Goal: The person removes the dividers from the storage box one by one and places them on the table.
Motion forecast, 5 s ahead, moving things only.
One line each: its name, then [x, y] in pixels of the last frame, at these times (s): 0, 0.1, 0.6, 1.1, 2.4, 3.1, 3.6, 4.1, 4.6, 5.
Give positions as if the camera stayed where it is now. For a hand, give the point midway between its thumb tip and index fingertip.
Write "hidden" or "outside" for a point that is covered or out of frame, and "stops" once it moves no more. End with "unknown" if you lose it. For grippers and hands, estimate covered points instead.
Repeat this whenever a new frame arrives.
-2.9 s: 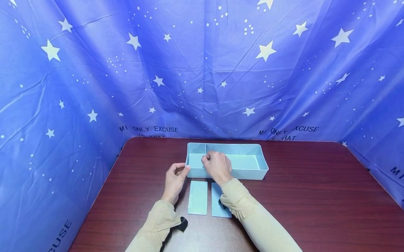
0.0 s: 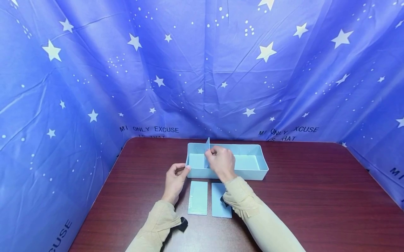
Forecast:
light blue plastic divider: [207, 153] [207, 152] [209, 150] [212, 150] [223, 163] [230, 175] [235, 181] [243, 188] [245, 193] [244, 196]
right hand: [213, 153] [214, 153] [218, 150] [222, 150] [237, 166] [245, 177] [250, 183] [259, 189] [260, 194] [261, 197]

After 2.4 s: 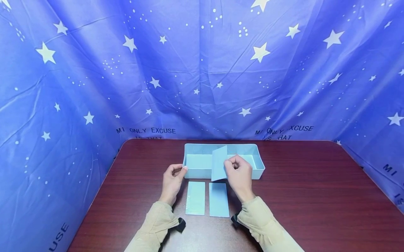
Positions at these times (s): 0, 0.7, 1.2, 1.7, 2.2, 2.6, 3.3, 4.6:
light blue plastic divider: [220, 163] [227, 174] [231, 180] [239, 187] [241, 192] [241, 195] stops
right hand: [234, 165] [241, 176] [247, 182] [255, 188] [257, 193] [257, 195] [255, 195] [258, 199]

